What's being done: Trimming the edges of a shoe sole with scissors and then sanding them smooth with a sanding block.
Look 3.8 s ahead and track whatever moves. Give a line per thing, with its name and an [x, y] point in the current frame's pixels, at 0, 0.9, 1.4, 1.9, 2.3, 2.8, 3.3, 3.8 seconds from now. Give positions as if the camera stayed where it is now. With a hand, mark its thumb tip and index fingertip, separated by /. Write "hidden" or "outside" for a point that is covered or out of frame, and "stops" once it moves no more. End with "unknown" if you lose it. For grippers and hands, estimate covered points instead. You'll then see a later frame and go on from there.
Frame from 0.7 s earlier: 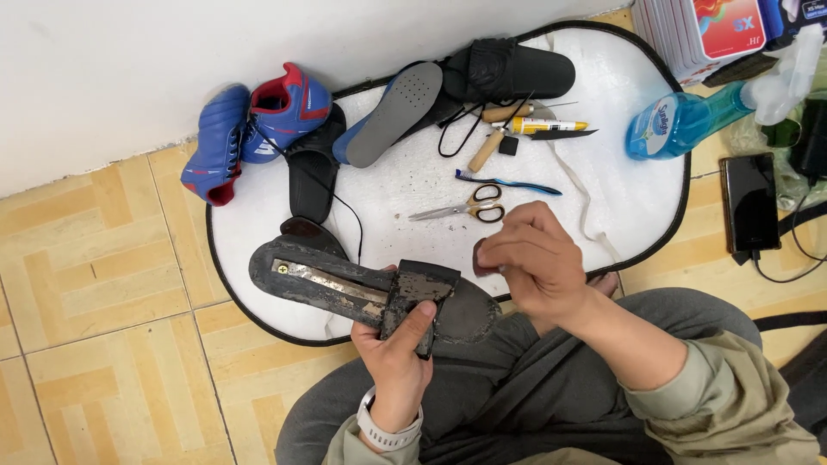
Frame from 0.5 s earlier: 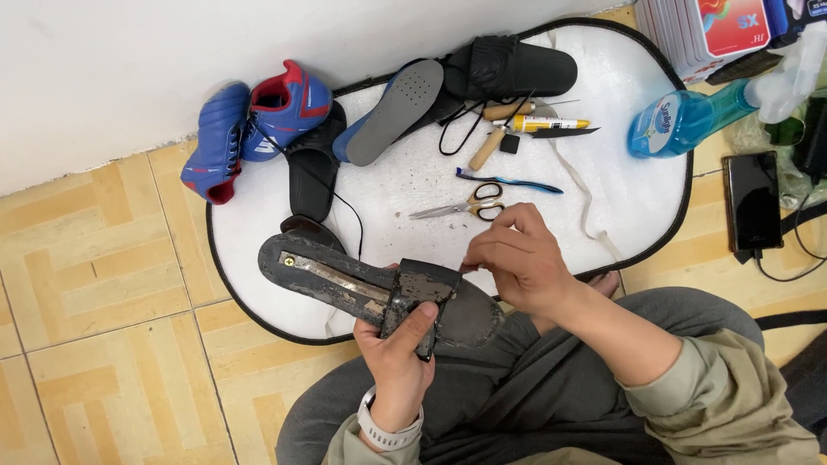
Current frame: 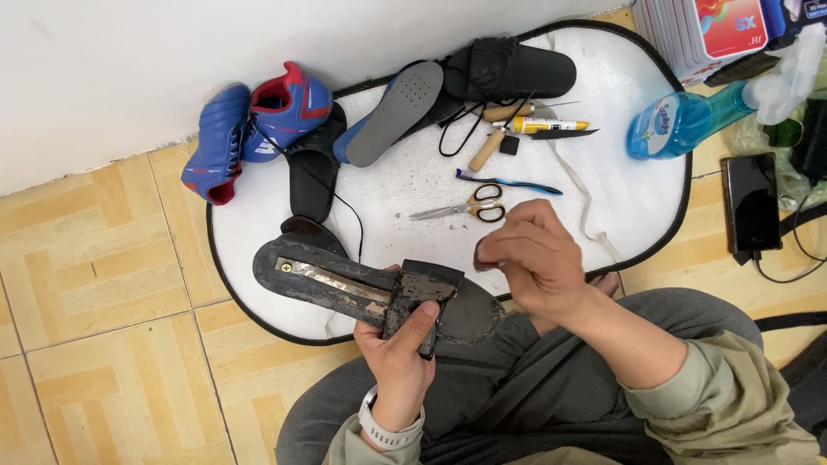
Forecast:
worn black slide sandal: [377, 293] [384, 295] [384, 296] [384, 293] [410, 287] [417, 290] stops
small reddish-brown sanding block: [483, 254] [477, 271] [487, 261] [492, 279] [519, 305] [499, 294] [504, 289] [486, 273]
left hand: [431, 310]/[397, 270] [434, 312]/[402, 271] [438, 312]/[403, 271] [431, 310]/[401, 270] [425, 308]/[408, 275] [434, 312]/[416, 278] stops
right hand: [508, 257]/[482, 256] [501, 266]/[477, 270] [508, 263]/[486, 262] [516, 289]/[493, 285] [527, 329]/[513, 317] [511, 305]/[487, 297] [522, 299]/[497, 292] [499, 272]/[478, 276]

